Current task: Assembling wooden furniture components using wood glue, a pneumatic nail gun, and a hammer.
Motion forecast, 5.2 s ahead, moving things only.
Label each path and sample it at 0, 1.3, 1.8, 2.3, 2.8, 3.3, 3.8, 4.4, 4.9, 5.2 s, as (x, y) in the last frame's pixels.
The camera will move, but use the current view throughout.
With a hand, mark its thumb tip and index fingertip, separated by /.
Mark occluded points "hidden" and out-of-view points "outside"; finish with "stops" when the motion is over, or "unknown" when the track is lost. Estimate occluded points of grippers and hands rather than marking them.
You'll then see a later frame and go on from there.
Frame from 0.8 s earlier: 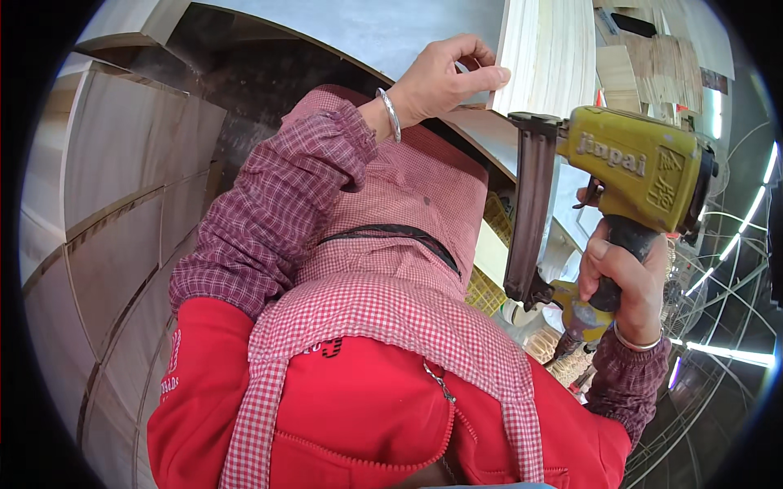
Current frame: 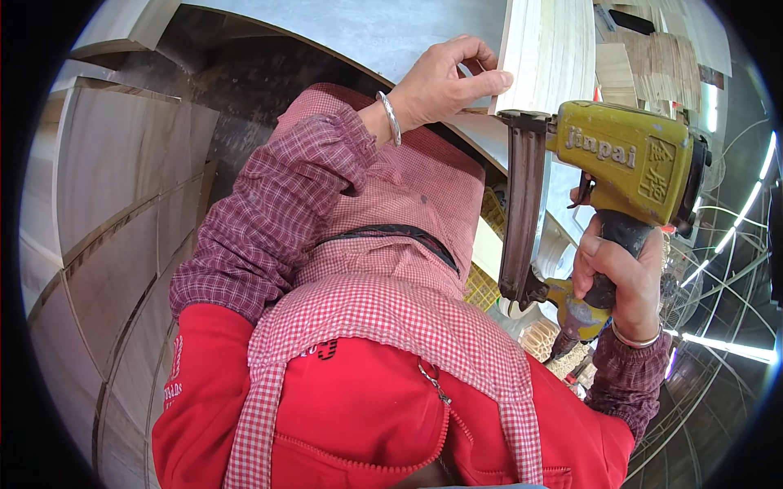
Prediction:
yellow pneumatic nail gun: (612, 186) (609, 224) (587, 195) (590, 193) (591, 200) (591, 200) (591, 200) (591, 200) (591, 200) hidden
long wooden panel with two end boards: (549, 51) (525, 22) (515, 6) (510, 10) (512, 13) (481, 29) (477, 24) (460, 23) (475, 19) (475, 19)
white glue bottle with red nozzle: hidden (591, 140) (591, 140) (591, 140) (591, 140) (591, 140) (591, 140) (574, 129) (624, 102) outside
left hand: (509, 85)/(499, 78) (439, 79)/(431, 76) outside/(460, 5) outside/(444, 5) (497, 49)/(530, 98) (467, 110)/(500, 118) (328, 125)/(335, 134) (404, 26)/outside (418, 37)/(431, 6) (424, 41)/(436, 9)
right hand: (591, 246)/(583, 229) (587, 237)/(594, 231) (573, 209)/(591, 208) (575, 196)/(584, 193) (534, 225)/(537, 202) (494, 208)/(500, 193) (483, 182)/(486, 165) (564, 140)/(576, 142) (641, 118)/(629, 108) outside

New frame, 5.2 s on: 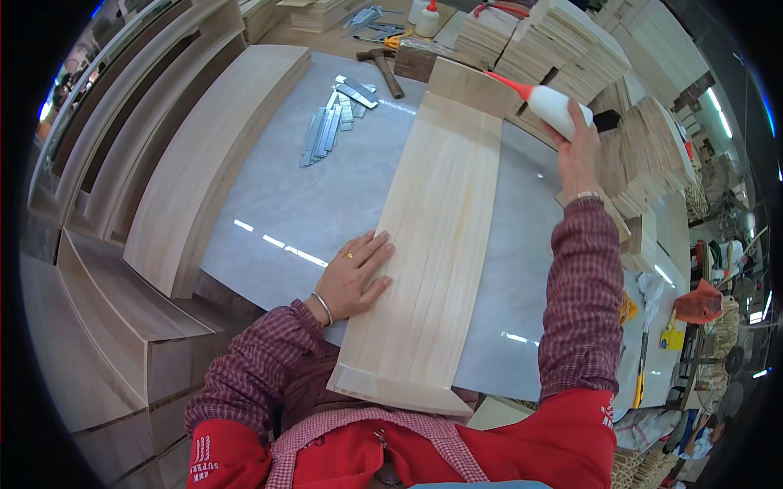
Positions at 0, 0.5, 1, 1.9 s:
white glue bottle with red nozzle: (553, 108) (499, 71) (494, 69) (529, 85)
right hand: (571, 104)/(572, 108) (507, 58)/(521, 70) (501, 58)/(518, 68) (535, 75)/(553, 81)

